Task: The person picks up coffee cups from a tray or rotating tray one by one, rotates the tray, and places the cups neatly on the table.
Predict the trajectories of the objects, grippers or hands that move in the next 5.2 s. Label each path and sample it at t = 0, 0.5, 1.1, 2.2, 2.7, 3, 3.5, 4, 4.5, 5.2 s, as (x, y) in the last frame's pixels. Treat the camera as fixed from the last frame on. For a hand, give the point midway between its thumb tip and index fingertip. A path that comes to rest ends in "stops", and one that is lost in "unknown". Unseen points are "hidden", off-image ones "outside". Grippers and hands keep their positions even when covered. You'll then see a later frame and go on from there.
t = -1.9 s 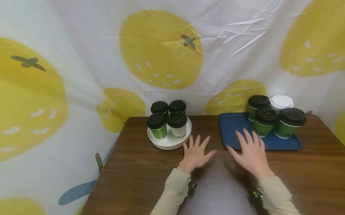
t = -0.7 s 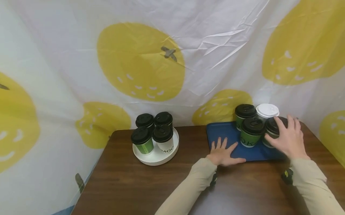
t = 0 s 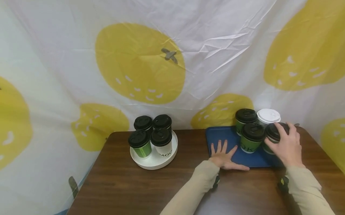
green coffee cup with black lid: (275, 138) (275, 137) (275, 137) (286, 143) (293, 148) (297, 149) (302, 153) (309, 158) (314, 162) (318, 166)
right hand: (261, 129) (261, 128) (261, 128) (271, 134) (278, 137) (282, 139) (286, 142) (293, 146) (297, 150) (299, 154)

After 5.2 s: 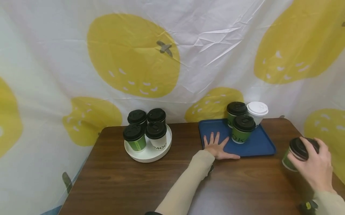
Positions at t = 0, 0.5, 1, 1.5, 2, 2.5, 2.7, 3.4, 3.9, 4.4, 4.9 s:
right hand: (284, 143) (285, 144) (286, 145) (286, 145) (286, 146) (286, 144) (287, 144) (273, 136) (238, 132) (230, 121) (227, 118)

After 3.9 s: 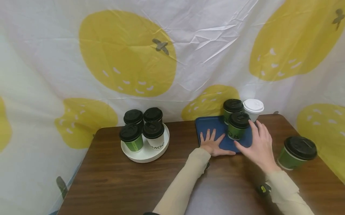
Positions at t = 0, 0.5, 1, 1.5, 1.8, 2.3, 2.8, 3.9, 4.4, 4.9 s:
right hand: (235, 130) (226, 119) (223, 116) stops

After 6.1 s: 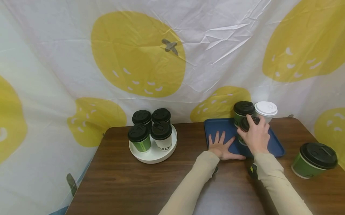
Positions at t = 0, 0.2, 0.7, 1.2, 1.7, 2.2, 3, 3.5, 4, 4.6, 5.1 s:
green coffee cup with black lid: (248, 131) (248, 131) (250, 132) (251, 135) (253, 138) (258, 140) (276, 162) (311, 182) (336, 193) (338, 189) (338, 189)
right hand: (235, 120) (235, 121) (236, 122) (237, 124) (238, 127) (243, 128) (258, 147) (288, 165) (316, 171) (314, 166) (268, 148)

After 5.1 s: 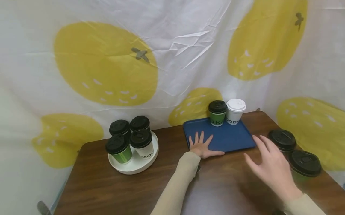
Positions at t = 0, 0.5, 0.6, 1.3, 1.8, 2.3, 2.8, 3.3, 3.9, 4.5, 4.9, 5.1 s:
right hand: (240, 141) (226, 115) (226, 112) (223, 106) (224, 107) (224, 107) (225, 108) (226, 109) (226, 109) (227, 111) stops

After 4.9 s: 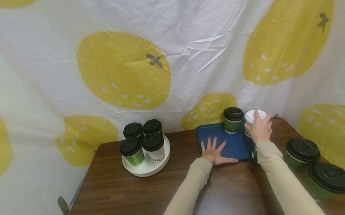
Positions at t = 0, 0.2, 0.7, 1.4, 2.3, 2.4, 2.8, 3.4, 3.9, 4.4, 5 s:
white coffee cup with white lid: (254, 123) (255, 123) (255, 124) (255, 127) (255, 131) (255, 132) (255, 133) (256, 136) (256, 137) (255, 138) (265, 147)
right hand: (243, 117) (243, 117) (243, 118) (243, 120) (243, 124) (243, 124) (243, 126) (243, 128) (243, 130) (242, 130) (252, 139)

